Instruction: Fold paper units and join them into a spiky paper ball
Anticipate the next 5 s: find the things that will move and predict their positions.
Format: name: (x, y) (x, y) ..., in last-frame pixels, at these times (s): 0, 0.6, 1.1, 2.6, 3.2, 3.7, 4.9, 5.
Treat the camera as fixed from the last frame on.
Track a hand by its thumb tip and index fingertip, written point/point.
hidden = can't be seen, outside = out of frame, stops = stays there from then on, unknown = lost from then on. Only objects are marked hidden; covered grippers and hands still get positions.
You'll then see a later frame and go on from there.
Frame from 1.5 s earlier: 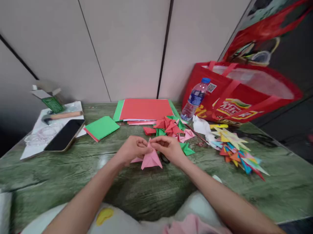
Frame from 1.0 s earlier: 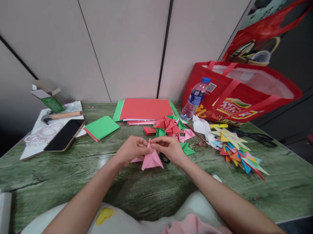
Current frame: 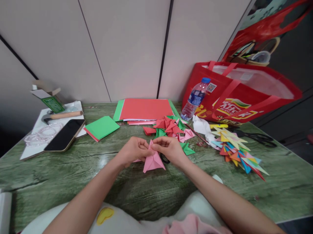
left hand: (157, 155)/(149, 153) (158, 157)/(149, 153) (158, 156)/(150, 155) (154, 152)/(148, 149) (153, 154)/(149, 149) (151, 151)/(152, 149) (151, 149)/(151, 149) (150, 148)/(151, 148)
right hand: (150, 147)/(152, 144) (151, 146)/(152, 144) (151, 147)/(152, 146) (150, 144)/(152, 148) (150, 145)/(152, 149) (149, 148)/(152, 152) (148, 151)/(151, 155) (148, 151)/(152, 155)

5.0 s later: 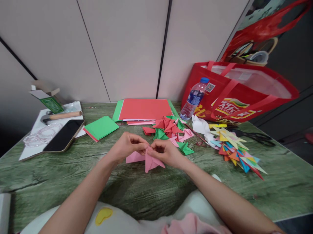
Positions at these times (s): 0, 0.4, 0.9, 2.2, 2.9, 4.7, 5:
pink folded paper unit: (152, 161) (152, 160) (153, 152) (149, 145) (141, 143) hidden (190, 138)
left hand: (150, 148)/(150, 148) (151, 147)/(148, 148) (158, 148)/(147, 158) (155, 142)/(143, 152) (145, 132)/(143, 139) unknown
right hand: (147, 151)/(151, 155) (148, 152)/(150, 155) (151, 143)/(153, 146) (153, 139)/(154, 143) (152, 145)/(154, 148) unknown

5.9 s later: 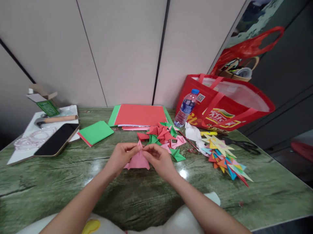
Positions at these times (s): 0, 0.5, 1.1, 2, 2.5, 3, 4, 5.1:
pink folded paper unit: (139, 159) (142, 160) (143, 157) (143, 154) (143, 159) (141, 158) (141, 157) (141, 154)
left hand: (144, 147)/(144, 152) (144, 151)/(147, 150) (146, 152)/(146, 153) (145, 152)/(147, 153) (145, 151)/(148, 149) (143, 151)/(140, 147) (143, 150)/(143, 153) (142, 154)/(138, 161)

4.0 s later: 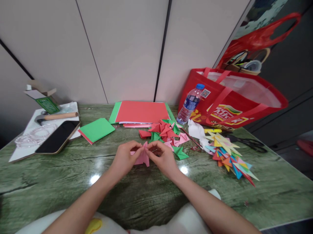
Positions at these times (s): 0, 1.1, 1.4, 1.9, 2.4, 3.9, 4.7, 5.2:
pink folded paper unit: (143, 155) (142, 152) (142, 152) (142, 154) (138, 168) (142, 151) (145, 149) (144, 150)
left hand: (145, 148)/(145, 151) (144, 152)/(140, 159) (144, 153)/(140, 159) (143, 154)/(141, 158) (149, 158)/(143, 163) (147, 152)/(144, 154) (150, 154)/(150, 152) (150, 160)/(152, 152)
right hand: (146, 151)/(147, 149) (148, 151)/(147, 152) (148, 151)/(146, 153) (146, 153)/(147, 152) (145, 154)/(149, 150) (146, 155)/(148, 152) (147, 153)/(154, 150) (148, 151)/(146, 146)

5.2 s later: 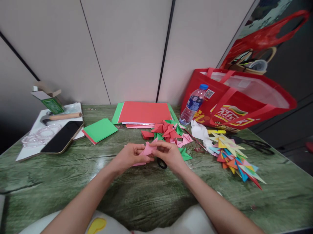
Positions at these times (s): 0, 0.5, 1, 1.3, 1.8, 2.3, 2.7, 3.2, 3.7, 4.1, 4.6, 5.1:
pink folded paper unit: (148, 151) (150, 152) (145, 144) (138, 136) (132, 129) (130, 132) (146, 141) (147, 141) (146, 139) (144, 142) (144, 146) (144, 146)
left hand: (153, 160)/(155, 153) (154, 156)/(154, 155) (148, 149)/(147, 149) (141, 142)/(140, 141) (136, 136)/(136, 136) (137, 138)/(136, 139) (149, 145)/(149, 147) (147, 149)/(154, 144) (150, 148)/(149, 141) (148, 144)/(149, 138) (145, 142)/(145, 144) (146, 144)/(146, 141)
right hand: (151, 151)/(150, 146) (150, 155)/(151, 148) (158, 149)/(154, 142) unknown

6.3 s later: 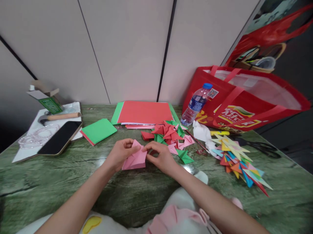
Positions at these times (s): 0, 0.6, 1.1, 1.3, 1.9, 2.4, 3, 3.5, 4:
pink folded paper unit: (137, 155) (140, 149) (137, 146) (140, 153) (141, 158) (142, 158) (145, 158) (141, 155) (144, 150)
left hand: (144, 147)/(140, 147) (144, 146)/(143, 136) (146, 147)/(149, 150) (145, 146)/(148, 147) (143, 147)/(141, 149) (144, 150)/(143, 149) (145, 147)/(143, 149) (143, 145)/(146, 151) (145, 150)/(145, 153)
right hand: (147, 155)/(142, 153) (145, 151)/(146, 151) (149, 146)/(148, 142) (149, 148)/(145, 142) (145, 150)/(143, 144) (147, 149)/(144, 146) (148, 147)/(146, 145) (147, 147)/(148, 148) (143, 152)/(145, 150)

